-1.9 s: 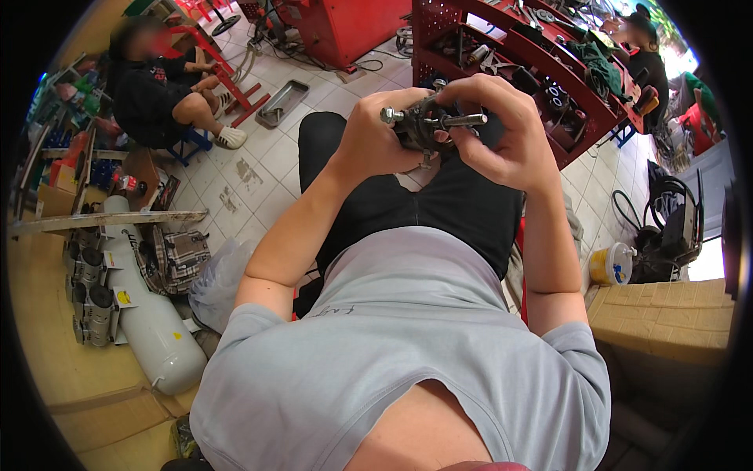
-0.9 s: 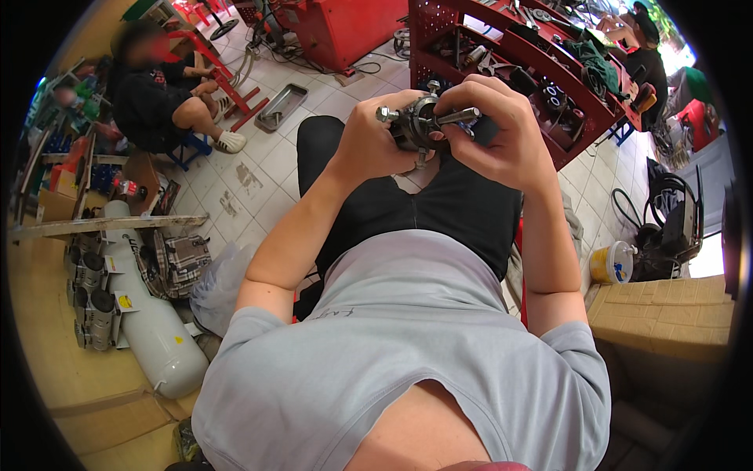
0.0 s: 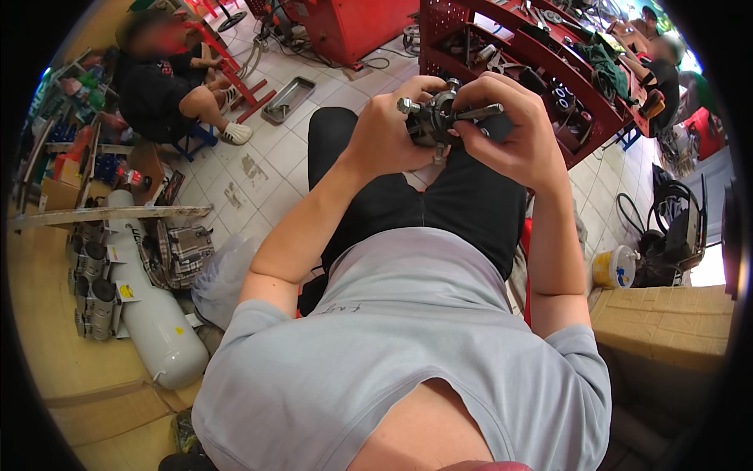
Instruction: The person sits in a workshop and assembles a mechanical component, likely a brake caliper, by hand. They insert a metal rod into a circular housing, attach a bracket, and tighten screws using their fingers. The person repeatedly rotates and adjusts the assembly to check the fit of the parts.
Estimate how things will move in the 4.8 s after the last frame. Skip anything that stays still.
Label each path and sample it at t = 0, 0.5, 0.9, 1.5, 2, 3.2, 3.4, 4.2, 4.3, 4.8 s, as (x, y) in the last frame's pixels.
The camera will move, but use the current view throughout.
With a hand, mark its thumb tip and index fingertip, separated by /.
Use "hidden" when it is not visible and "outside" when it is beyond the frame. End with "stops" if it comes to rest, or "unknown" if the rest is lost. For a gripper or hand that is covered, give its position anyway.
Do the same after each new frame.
metal puller assembly with threaded rod: (438, 119) (437, 119) (437, 121) (437, 125) (433, 129) (432, 131) stops
left hand: (445, 146)/(443, 91) (447, 146)/(437, 75) (447, 146)/(443, 79) (446, 150)/(443, 81) (445, 149)/(445, 84) (446, 152)/(442, 88) (445, 153)/(443, 90) stops
right hand: (462, 129)/(463, 104) (466, 126)/(469, 102) (467, 132)/(468, 105) (465, 135)/(471, 111) (462, 138)/(466, 116) (458, 143)/(466, 124) (455, 146)/(465, 127) (463, 145)/(462, 124) (460, 149)/(460, 128) (460, 151)/(465, 132)

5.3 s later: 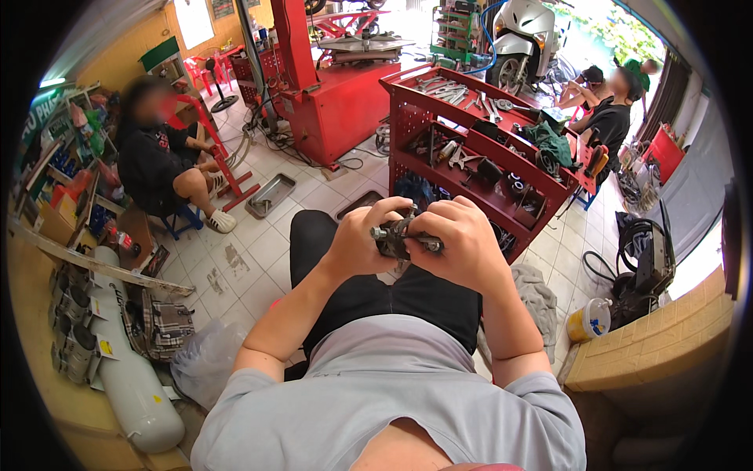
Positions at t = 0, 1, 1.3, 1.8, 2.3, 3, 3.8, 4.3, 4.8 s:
metal puller assembly with threaded rod: (395, 237) (397, 237) (398, 237) (397, 237) (398, 234) (377, 212) (376, 215) (372, 210) (362, 207)
left hand: (402, 250)/(407, 202) (399, 250)/(408, 202) (401, 248)/(407, 203) (404, 248)/(406, 201) (401, 250)/(407, 201) (377, 183)/(391, 196) (389, 195)/(395, 200) (384, 195)/(389, 197) (381, 206)/(381, 190)
right hand: (418, 247)/(416, 231) (417, 249)/(419, 234) (418, 250)/(418, 235) (419, 248)/(417, 233) (418, 247)/(421, 232) (426, 217)/(424, 202) (366, 270)/(380, 275) (367, 269)/(371, 257) (370, 269)/(383, 233)

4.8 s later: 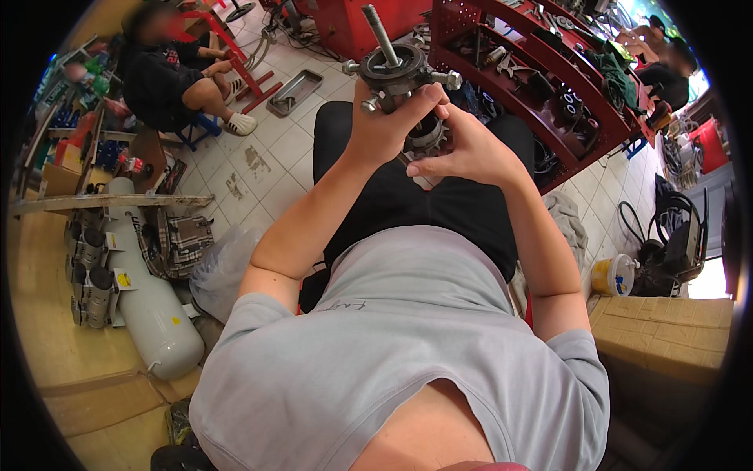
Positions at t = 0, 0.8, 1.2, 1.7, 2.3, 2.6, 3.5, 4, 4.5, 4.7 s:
metal puller assembly with threaded rod: (405, 92) (398, 105) (403, 102) (413, 82) (424, 76) (442, 80) (404, 88) (422, 94) (498, 88) (496, 91)
left hand: (431, 91)/(431, 73) (432, 100)/(421, 78) (430, 94)/(419, 72) (445, 109)/(442, 63) (437, 93)/(445, 59) (467, 128)/(463, 76) (429, 82)/(434, 73) (448, 107)/(445, 69) (426, 99)/(419, 64) (441, 107)/(435, 75)
right hand: (411, 170)/(428, 128) (406, 177)/(415, 127) (410, 165)/(407, 118) (424, 159)/(413, 130) (420, 152)/(416, 111) (424, 159)/(425, 104) (412, 147)/(419, 90) (488, 78)/(445, 84) (560, 74)/(522, 59) (557, 76)/(520, 60)

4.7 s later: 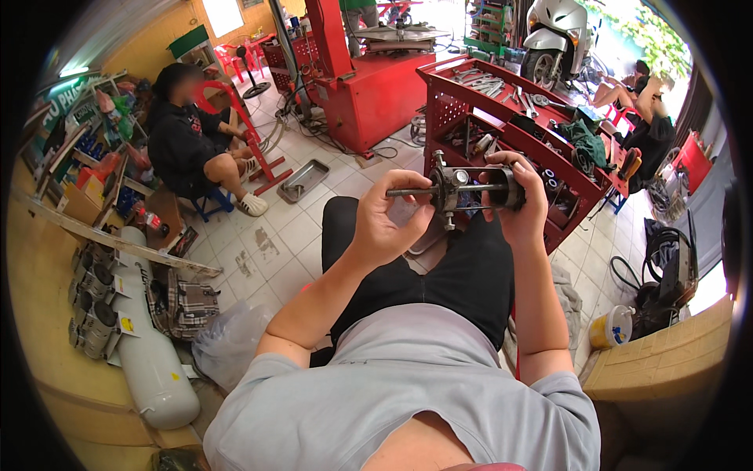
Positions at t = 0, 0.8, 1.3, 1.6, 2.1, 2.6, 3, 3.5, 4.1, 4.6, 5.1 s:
left hand: (428, 207)/(424, 181) (435, 204)/(430, 187) (432, 206)/(431, 193) (434, 206)/(434, 199) (434, 203)/(436, 191) (431, 197)/(431, 184) (432, 200)/(430, 185) (440, 207)/(439, 193) (438, 214)/(439, 195) stops
right hand: (520, 166)/(491, 158) (519, 172)/(501, 155) (518, 177)/(504, 160) (517, 182)/(504, 166) (514, 182)/(503, 165) (510, 161)/(503, 150) (508, 162)/(502, 151) (527, 173)/(523, 156) (532, 173)/(527, 156) stops

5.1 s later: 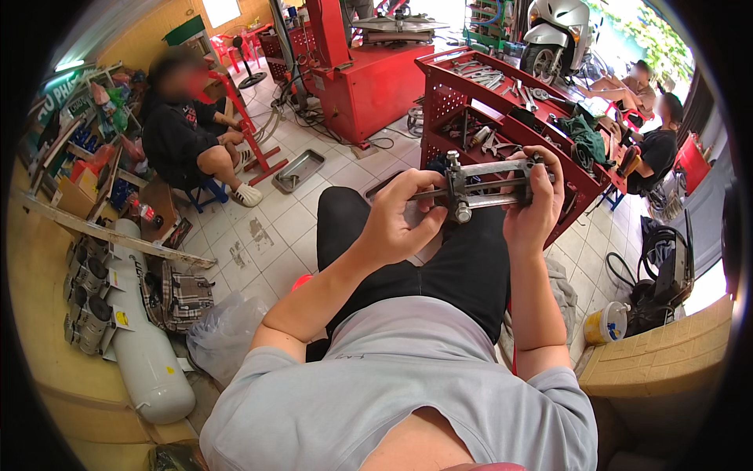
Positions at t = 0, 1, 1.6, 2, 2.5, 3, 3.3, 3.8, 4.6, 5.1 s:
metal puller assembly with threaded rod: (482, 186) (485, 185) (486, 185) (487, 184) (486, 182) (490, 178) stops
left hand: (442, 210)/(441, 183) (440, 211)/(441, 181) (445, 209)/(442, 183) (443, 210)/(441, 180) (445, 214)/(441, 180) (442, 212)/(438, 176) (443, 212)/(443, 175) (444, 223)/(447, 174) (412, 193)/(421, 141) (445, 218)/(431, 148)
right hand: (538, 164)/(531, 147) (540, 165)/(534, 148) (540, 165)/(533, 149) (541, 163)/(535, 148) (540, 162)/(533, 147) (545, 155)/(534, 143) stops

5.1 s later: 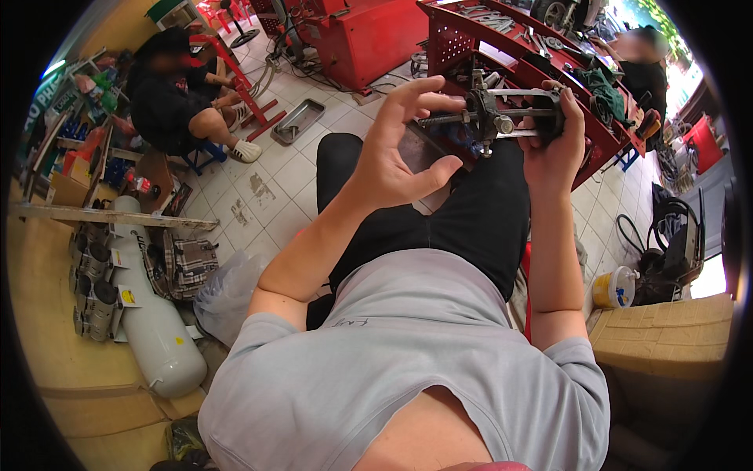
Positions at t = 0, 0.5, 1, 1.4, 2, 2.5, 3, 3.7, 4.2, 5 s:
left hand: (456, 163)/(438, 82) (449, 157)/(434, 84) (452, 149)/(429, 77) (450, 147)/(423, 77) (448, 150)/(424, 78) (455, 147)/(421, 68) (449, 151)/(422, 78) (450, 144)/(422, 77) (450, 152)/(442, 111) (454, 139)/(436, 136)

